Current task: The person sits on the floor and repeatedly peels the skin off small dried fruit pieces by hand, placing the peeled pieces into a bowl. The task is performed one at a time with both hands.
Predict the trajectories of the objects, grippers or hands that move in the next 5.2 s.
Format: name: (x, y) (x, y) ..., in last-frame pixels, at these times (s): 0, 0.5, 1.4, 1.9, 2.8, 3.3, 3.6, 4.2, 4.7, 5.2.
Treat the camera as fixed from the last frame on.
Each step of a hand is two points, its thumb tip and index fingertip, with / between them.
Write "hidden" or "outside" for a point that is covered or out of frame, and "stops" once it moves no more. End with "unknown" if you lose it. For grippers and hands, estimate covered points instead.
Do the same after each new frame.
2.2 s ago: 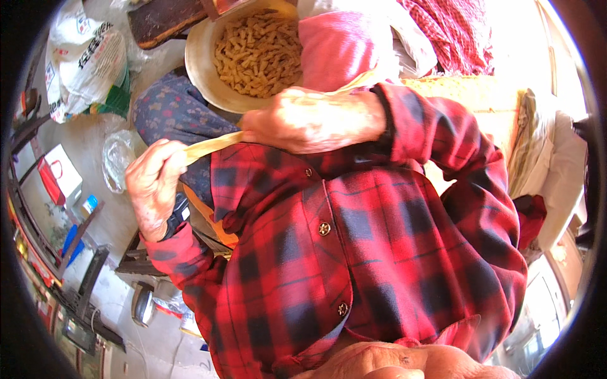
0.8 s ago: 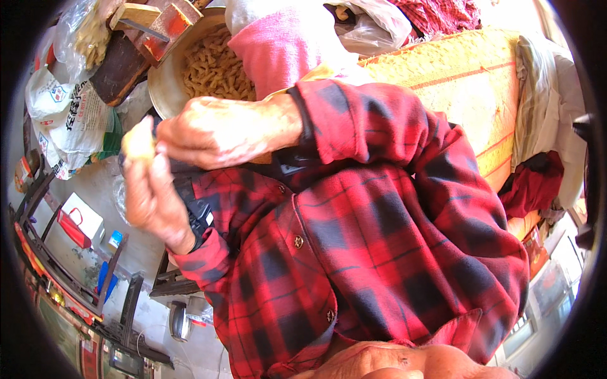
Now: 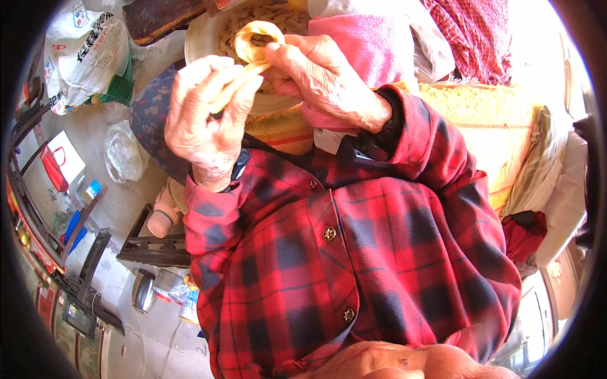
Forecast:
long pale yellow tofu skin strip: (256, 52) (251, 62) (248, 64) (243, 91) (256, 143) (261, 169) (260, 149) (261, 165) hidden hidden
left hand: (250, 77)/(238, 64) (222, 62)/(237, 48) (244, 73)/(251, 56) (237, 89)/(264, 84) (248, 147)/(266, 146) (243, 185)/(248, 191) (257, 178)/(249, 142) (232, 176)/(234, 173) (172, 2)/(185, 3) outside
right hand: (267, 51)/(253, 69) (261, 71)/(248, 85) (261, 79)/(249, 90) (258, 110)/(252, 107) (287, 153)/(265, 119) (304, 167)/(282, 144) (296, 147)/(285, 132) (303, 166)/(286, 152) outside outside

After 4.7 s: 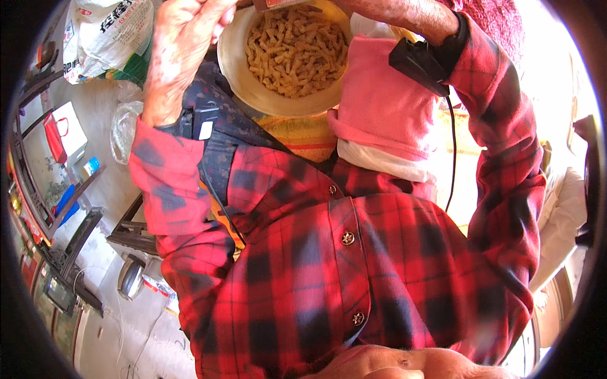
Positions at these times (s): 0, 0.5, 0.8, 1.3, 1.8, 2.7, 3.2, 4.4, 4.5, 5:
long pale yellow tofu skin strip: hidden hidden hidden (324, 10) outside (204, 132) (55, 194) (300, 76) (301, 74) (296, 80)
left hand: outside outside outside (298, 13)/(302, 3) outside (201, 126)/(173, 99) (37, 243)/(57, 249) (303, 112)/(297, 106) (298, 111)/(292, 104) (272, 92)/(269, 66)
right hand: outside outside outside (357, 3)/(365, 22) outside/(420, 17) (264, 127)/(271, 118) (103, 244)/(122, 162) (312, 90)/(306, 112) (313, 89)/(310, 112) (312, 95)/(310, 111)

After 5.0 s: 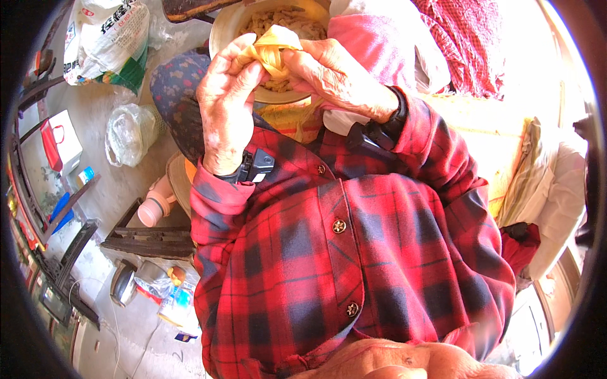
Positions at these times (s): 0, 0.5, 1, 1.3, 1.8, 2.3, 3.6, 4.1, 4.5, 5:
long pale yellow tofu skin strip: (273, 50) (273, 59) (266, 76) (271, 112) (269, 79) (266, 88) (258, 131) (260, 138) (269, 112) (235, 62)
left hand: (252, 62)/(250, 42) (270, 77)/(268, 60) (246, 86)/(263, 53) (259, 139)/(293, 111) (263, 79)/(258, 67) (256, 94)/(272, 95) (216, 150)/(237, 159) (199, 154)/(223, 173) (259, 124)/(251, 100) (196, 68)/(203, 68)
right hand: (286, 58)/(287, 78) (278, 69)/(282, 86) (277, 77)/(270, 95) (283, 116)/(281, 118) (294, 93)/(282, 74) (289, 102)/(283, 81) (294, 128)/(295, 131) (300, 124)/(301, 128) (299, 108)/(321, 113) (263, 64)/(279, 70)

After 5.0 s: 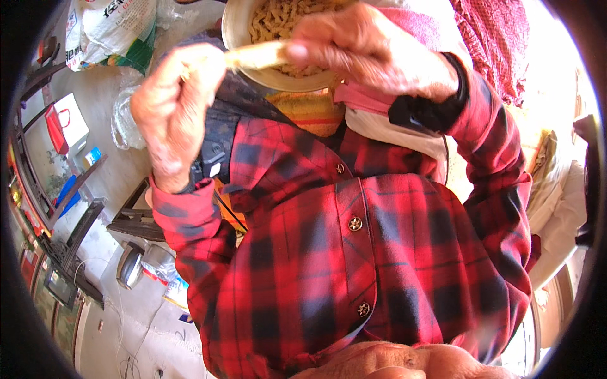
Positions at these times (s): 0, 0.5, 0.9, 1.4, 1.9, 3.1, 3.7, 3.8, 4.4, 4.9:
long pale yellow tofu skin strip: (256, 55) (362, 16) outside outside outside (211, 44) (127, 103) (118, 82) (254, 36) (261, 43)
left hand: (209, 61)/(218, 60) outside outside outside outside (234, 81)/(225, 60) (79, 145)/(97, 142) (81, 132)/(99, 114) (266, 70)/(266, 57) (233, 66)/(233, 60)
right hand: (292, 61)/(308, 65) outside outside outside outside (229, 74)/(258, 74) (180, 75)/(226, 83) (177, 63)/(215, 75) (260, 59)/(263, 77) (274, 35)/(262, 62)

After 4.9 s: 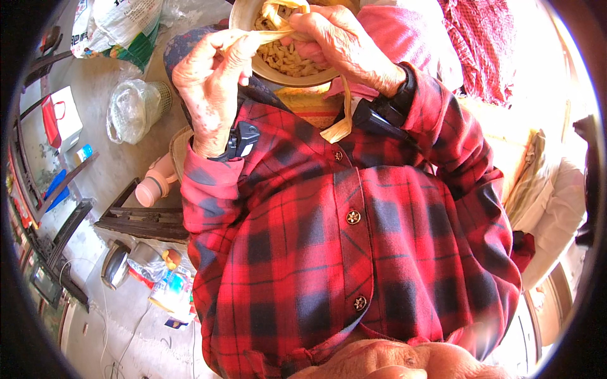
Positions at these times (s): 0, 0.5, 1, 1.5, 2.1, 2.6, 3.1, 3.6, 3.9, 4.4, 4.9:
long pale yellow tofu skin strip: (277, 24) (271, 30) (273, 25) (265, 53) (285, 43) (295, 86) (286, 93) (291, 72) (305, 73) (331, 91) (266, 4)
left hand: (250, 40)/(250, 37) (248, 29)/(252, 21) (269, 35)/(276, 25) (245, 65)/(278, 43) (280, 44)/(295, 47) (282, 86)/(291, 90) (251, 116)/(250, 128) (284, 87)/(268, 68) (291, 80)/(286, 72) (311, 110)/(317, 101) (233, 17)/(231, 15)
right hand: (290, 17)/(274, 43) (282, 39)/(277, 57) (284, 42)/(264, 52) (281, 59)/(263, 58) (300, 62)/(312, 51) (320, 102)/(307, 70) (322, 98)/(317, 90) (319, 82)/(319, 81) (328, 81)/(329, 80) (337, 89)/(344, 94) (301, 6)/(310, 10)

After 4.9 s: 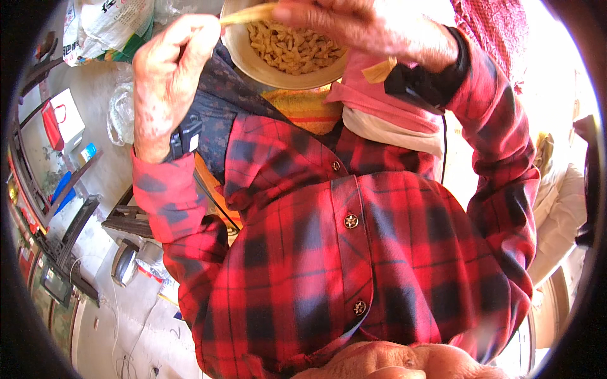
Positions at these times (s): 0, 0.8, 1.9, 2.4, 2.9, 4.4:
long pale yellow tofu skin strip: (249, 14) outside (295, 22) (216, 44) (260, 90) (281, 27)
left hand: (213, 32)/(213, 29) outside (268, 24)/(273, 17) (181, 48)/(172, 28) (229, 108)/(226, 106) (286, 47)/(279, 37)
right hand: (288, 17)/(301, 18) outside (309, 26)/(317, 51) (260, 47)/(279, 65) (286, 93)/(310, 102) (288, 25)/(291, 58)

